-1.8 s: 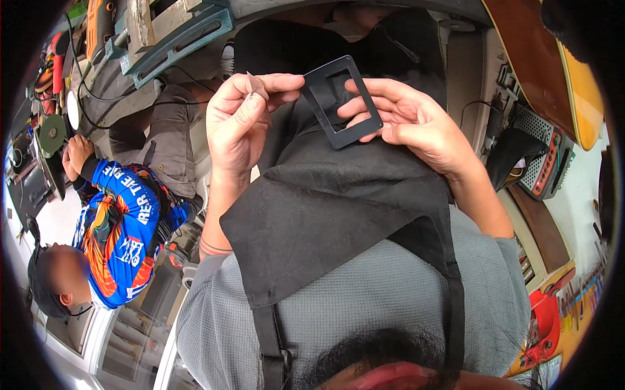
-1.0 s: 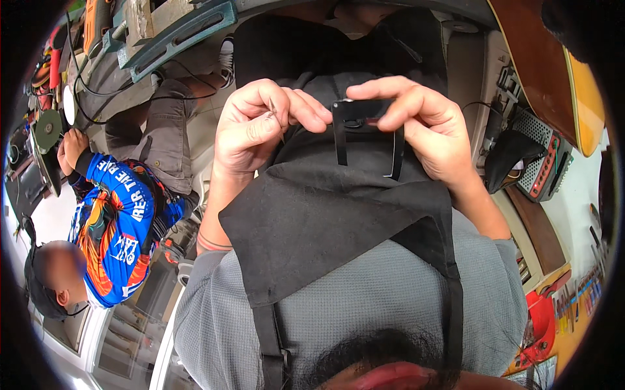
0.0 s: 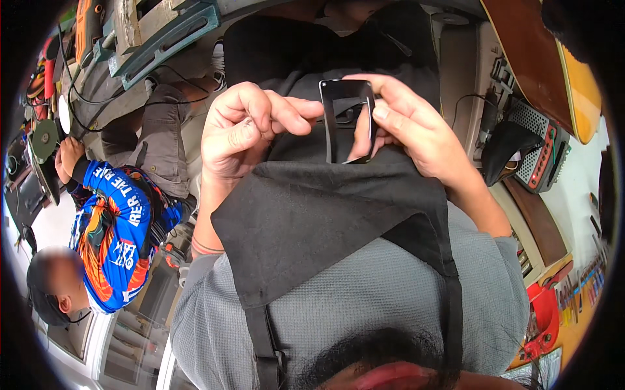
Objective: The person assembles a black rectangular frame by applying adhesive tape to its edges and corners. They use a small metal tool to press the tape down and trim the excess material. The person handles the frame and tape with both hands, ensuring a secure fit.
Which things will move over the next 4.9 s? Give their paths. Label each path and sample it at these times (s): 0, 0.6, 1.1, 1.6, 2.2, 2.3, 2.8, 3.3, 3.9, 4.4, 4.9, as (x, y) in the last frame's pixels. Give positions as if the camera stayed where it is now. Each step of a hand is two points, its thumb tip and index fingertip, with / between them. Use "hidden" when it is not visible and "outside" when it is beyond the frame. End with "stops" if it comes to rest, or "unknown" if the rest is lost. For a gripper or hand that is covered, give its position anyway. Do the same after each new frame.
black rectangular plastic frame: (348, 121) (348, 147) (319, 131) (312, 129) (308, 132) (309, 131) (311, 135) (311, 136) (311, 133) stops
small metal cutter blade: hidden hidden (322, 117) (332, 109) (328, 111) (324, 111) (323, 112) (324, 115) (322, 113) (327, 112) (329, 107)
left hand: (250, 129)/(262, 125) (281, 108)/(280, 105) (324, 118)/(320, 107) (332, 115)/(324, 93) (332, 117)/(323, 97) (327, 114)/(320, 98) (326, 119)/(316, 105) (326, 119)/(319, 106) (320, 113)/(309, 107) (328, 112)/(313, 105) (333, 106)/(323, 102)
right hand: (380, 103)/(348, 85) (376, 138)/(357, 119) (355, 117)/(339, 73) (333, 124)/(327, 77) (334, 122)/(327, 87) (334, 123)/(327, 88) (337, 127)/(330, 95) (339, 127)/(329, 96) (339, 125)/(329, 90) (340, 122)/(333, 88) (340, 118)/(334, 85)

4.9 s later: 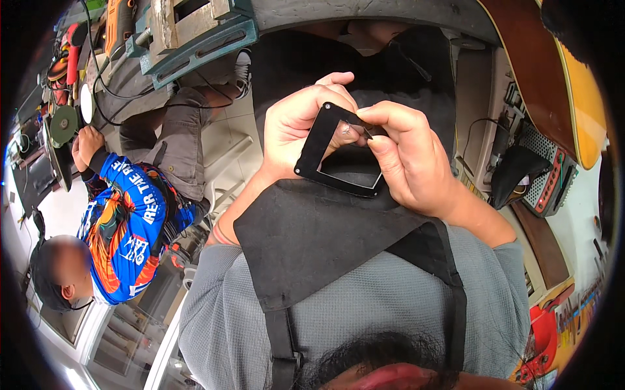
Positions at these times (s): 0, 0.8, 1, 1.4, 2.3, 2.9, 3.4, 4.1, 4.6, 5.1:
black rectangular plastic frame: (342, 150) (341, 150) (346, 140) (357, 122) (369, 118) (370, 117) (370, 119) (358, 113) (361, 111) (382, 113)
small metal cutter blade: (359, 132) (359, 131) (360, 127) hidden hidden hidden hidden hidden hidden (300, 93)
left hand: (363, 131)/(355, 127) (356, 129)/(343, 122) (361, 129)/(346, 124) (353, 124)/(346, 127) (359, 131)/(349, 135) (359, 130)/(351, 137) (363, 129)/(349, 139) (352, 136)/(341, 136) (356, 151)/(358, 134) (280, 85)/(305, 96)
right hand: (368, 142)/(366, 112) (368, 140)/(367, 109) (374, 133)/(373, 96) (392, 122)/(397, 75) (397, 102)/(380, 79) (399, 103)/(384, 79) (399, 105)/(385, 81) (387, 95)/(372, 73) (388, 93)/(374, 72) (414, 107)/(398, 91)

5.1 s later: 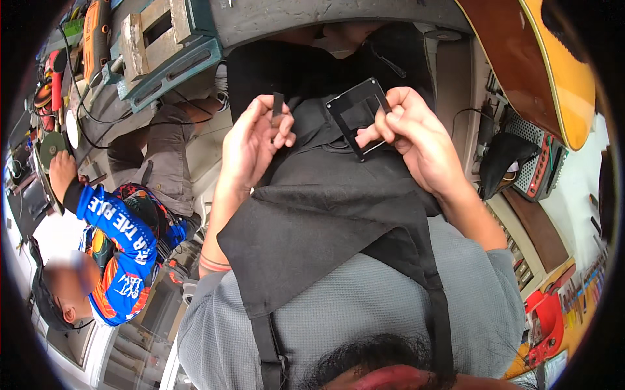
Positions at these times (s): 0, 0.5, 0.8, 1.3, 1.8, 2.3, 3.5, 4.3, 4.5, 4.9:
black rectangular plastic frame: (361, 119) (396, 152) (430, 181) (363, 143) (309, 145) (294, 162) stops
small metal cutter blade: (277, 105) (268, 112) (271, 112) (294, 114) (308, 138) (312, 143) (314, 148) (315, 163) (316, 159) (315, 147)
left hand: (256, 99)/(283, 108) (258, 112)/(286, 111) (264, 121)/(279, 111) (297, 120)/(292, 113) (303, 141)/(298, 123) (324, 138)/(320, 130) (334, 141)/(326, 131) (338, 149)/(326, 136) (340, 146)/(328, 133) (335, 139)/(325, 134)
right hand: (394, 110)/(377, 94) (402, 116)/(387, 112) (452, 167)/(436, 149) (411, 145)/(400, 115) (365, 143)/(345, 102) (343, 164)/(331, 117) (339, 166)/(329, 128) stops

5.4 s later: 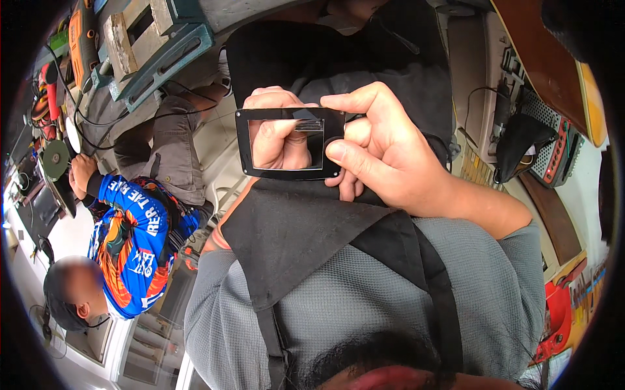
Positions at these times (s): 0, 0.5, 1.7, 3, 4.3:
black rectangular plastic frame: (289, 143) (288, 142) (291, 127) (308, 119) (308, 114)
small metal cutter blade: (309, 126) (313, 126) (335, 121) (362, 111) (354, 104)
left hand: (320, 111)/(313, 113) (321, 111)/(317, 114) (325, 117)/(324, 114) (324, 153)/(349, 116) (322, 148)/(338, 116)
right hand: (337, 146)/(328, 111) (335, 145)/(325, 113) (346, 139)/(343, 99) (372, 118)/(348, 87) (372, 117)/(348, 89)

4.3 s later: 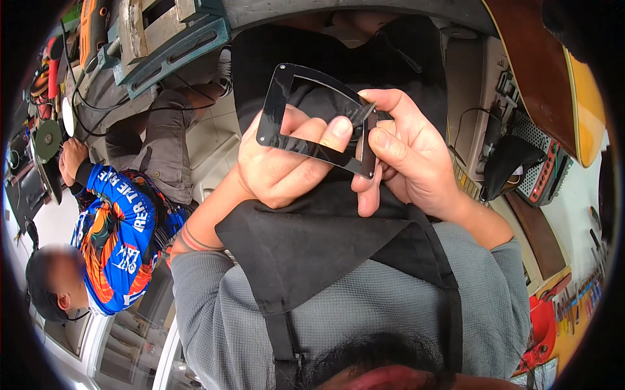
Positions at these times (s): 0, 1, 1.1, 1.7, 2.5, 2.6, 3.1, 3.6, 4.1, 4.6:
black rectangular plastic frame: (316, 120) (313, 124) (315, 121) (322, 123) (319, 128) (315, 127) (303, 125) (301, 127) (306, 131) (308, 122)
small metal cutter blade: (361, 115) (365, 116) (361, 115) (356, 98) (352, 105) (350, 103) (338, 99) (338, 100) (343, 107) (323, 110)
left hand: (324, 155)/(347, 125) (334, 148)/(353, 127) (334, 146)/(350, 124) (332, 128)/(329, 102) (314, 137)/(330, 112) (312, 137)/(329, 114) (304, 129)/(317, 107) (307, 129)/(315, 110) (308, 136)/(325, 118) (304, 135)/(313, 106)
right hand: (379, 129)/(356, 100) (377, 129)/(357, 101) (377, 130)/(357, 102) (383, 125)/(354, 105) (378, 126)/(347, 111) (373, 124)/(344, 109) (359, 120)/(333, 107) (356, 123)/(334, 109) (352, 120)/(329, 110) (362, 123)/(333, 104)

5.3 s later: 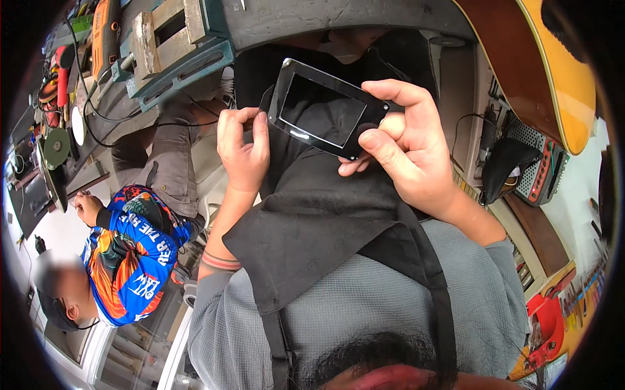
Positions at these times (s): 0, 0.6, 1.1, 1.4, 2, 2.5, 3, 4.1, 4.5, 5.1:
black rectangular plastic frame: (325, 109) (321, 95) (328, 95) (339, 100) (355, 85) (375, 72) (375, 132) (390, 181) (358, 195) (312, 113)
small metal cutter blade: (266, 99) (254, 98) (263, 98) (268, 98) (275, 97) (213, 124) (310, 115) (306, 112) (246, 109) (274, 115)
left hand: (261, 115)/(258, 113) (254, 110)/(251, 110) (261, 113)/(257, 113) (265, 116)/(261, 116) (271, 120)/(268, 119) (223, 142)/(211, 145) (297, 111)/(302, 111) (308, 124)/(300, 121) (247, 117)/(243, 110) (284, 109)/(277, 101)
right hand: (366, 134)/(364, 85) (369, 116)/(364, 74) (375, 116)/(371, 74) (385, 121)/(382, 77) (397, 115)/(398, 72) (416, 91)/(408, 86) (383, 134)/(367, 85) (432, 189)/(414, 158) (394, 210)/(380, 165) (366, 141)/(365, 75)

